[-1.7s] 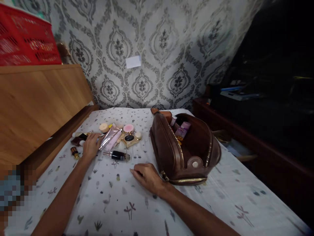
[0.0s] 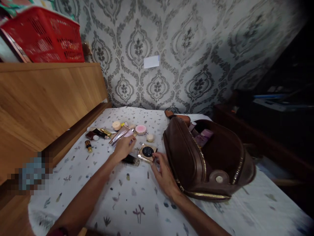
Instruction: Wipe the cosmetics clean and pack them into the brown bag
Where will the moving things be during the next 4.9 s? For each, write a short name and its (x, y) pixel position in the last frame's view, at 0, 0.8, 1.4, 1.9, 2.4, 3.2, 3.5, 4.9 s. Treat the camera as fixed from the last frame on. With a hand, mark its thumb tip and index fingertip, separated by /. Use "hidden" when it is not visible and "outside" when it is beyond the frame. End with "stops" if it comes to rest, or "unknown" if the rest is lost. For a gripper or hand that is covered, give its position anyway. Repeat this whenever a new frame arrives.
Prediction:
blue cloth: hidden hidden (132, 160) (129, 169) (136, 149) (127, 165) (139, 166) (146, 174)
black bottle with silver cap: (130, 159) (130, 159) (135, 162) (142, 168) (147, 157) (140, 168) (144, 158) (143, 153)
left hand: (134, 140)/(135, 141) (127, 143)/(124, 143) (135, 167)/(135, 160) (148, 155)/(150, 153) (145, 145)/(143, 148) (147, 154)/(134, 159) (141, 139)/(144, 151) (154, 152)/(147, 146)
right hand: (152, 162)/(151, 155) (148, 168)/(145, 159) (148, 167)/(145, 163) (148, 164)/(144, 162) (149, 161)/(146, 157) (146, 181)/(140, 163) (151, 167)/(146, 160) (151, 166)/(148, 161)

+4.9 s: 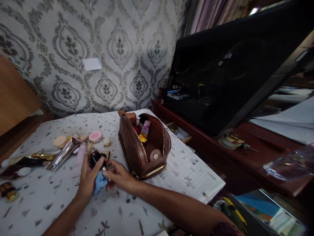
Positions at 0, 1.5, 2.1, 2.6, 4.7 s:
blue cloth: (100, 183) (92, 184) (114, 157) (126, 138) (132, 129)
black bottle with silver cap: (97, 161) (101, 166) (143, 132) (153, 118) hidden
left hand: (104, 157)/(99, 153) (95, 148)/(100, 165) (129, 130)/(123, 141) (135, 122)/(133, 127) (139, 121)/(138, 119)
right hand: (103, 172)/(104, 168) (102, 162)/(106, 156) (143, 117)/(146, 123) (156, 102)/(159, 112) unknown

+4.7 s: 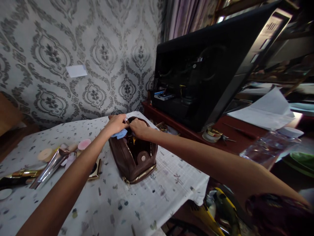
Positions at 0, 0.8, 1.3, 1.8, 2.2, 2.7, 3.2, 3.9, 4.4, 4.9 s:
blue cloth: (121, 134) (123, 136) (125, 138) (125, 139) (112, 134) (114, 133) (113, 134) (125, 143) (126, 140) (113, 134)
small purple container: hidden hidden hidden (138, 134) (136, 131) (133, 124) (142, 135) (138, 135) stops
left hand: (127, 125)/(126, 123) (128, 128)/(129, 126) (131, 127)/(131, 123) (131, 131)/(130, 131) (129, 146)/(130, 145) (130, 140)/(130, 143) (132, 142)/(130, 142) (135, 133)/(131, 133) (133, 129)/(131, 128) (131, 142)/(129, 141)

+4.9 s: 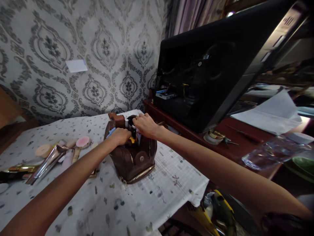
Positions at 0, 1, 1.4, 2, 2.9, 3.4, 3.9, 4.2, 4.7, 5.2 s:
blue cloth: (111, 132) (107, 133) (105, 133) (107, 132) (89, 150) (89, 143) (89, 148) (109, 168) (67, 188) (56, 198)
brown leather bag: (132, 153) (132, 153) (132, 153) (132, 153) (132, 153) (135, 148) stops
right hand: (138, 127)/(135, 123) (138, 126)/(135, 122) (138, 126)/(135, 123) (136, 126)/(135, 124) (111, 213)/(117, 212) (114, 217)/(117, 215) (130, 193)/(130, 200) (127, 194)/(125, 198) (118, 158)/(114, 137) (110, 160)/(105, 146)

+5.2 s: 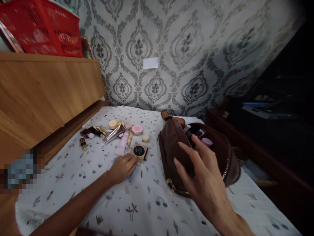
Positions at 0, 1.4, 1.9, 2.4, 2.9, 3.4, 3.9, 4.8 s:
blue cloth: (117, 161) (116, 158) (118, 162) (113, 158) (111, 162) (107, 153) (135, 158) (134, 159)
pale pink tube: (122, 144) (122, 142) (127, 145) (128, 146) (131, 154) (131, 157) (142, 154) (140, 157)
left hand: (136, 162)/(137, 161) (119, 147)/(119, 145) (122, 151)/(124, 146) (120, 145)/(123, 145) (121, 146)/(123, 150) (108, 136)/(112, 142) (136, 158)/(136, 148) (135, 156)/(138, 149)
right hand: (177, 161)/(177, 145) (136, 169)/(130, 158) (136, 168)/(130, 158) (142, 157)/(143, 149) (145, 153)/(147, 150) (142, 154)/(144, 154) (139, 158)/(141, 154) (135, 165)/(136, 156)

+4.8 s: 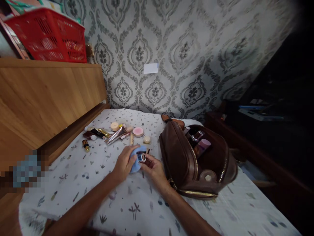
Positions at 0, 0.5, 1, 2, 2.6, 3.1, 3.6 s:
blue cloth: (137, 159) (141, 166) (136, 165) (118, 153) (135, 168) (126, 167) (133, 172)
pale pink tube: (142, 157) (144, 161) (142, 160) (131, 153) (137, 147) (142, 146) hidden
shiny metallic tube: (116, 135) (116, 135) (116, 135) (125, 133) (146, 148) (136, 155) (186, 170)
left hand: (137, 155)/(140, 149) (144, 164)/(146, 164) (137, 158)/(141, 155) (119, 140)/(120, 143) (136, 153)/(133, 158) (126, 140)/(127, 139) (144, 142)/(139, 144)
right hand: (138, 164)/(138, 156) (136, 167)/(138, 163) (137, 164)/(139, 159) (139, 161)/(140, 148) (147, 153)/(142, 157) (141, 157)/(139, 152) (171, 181)/(173, 154)

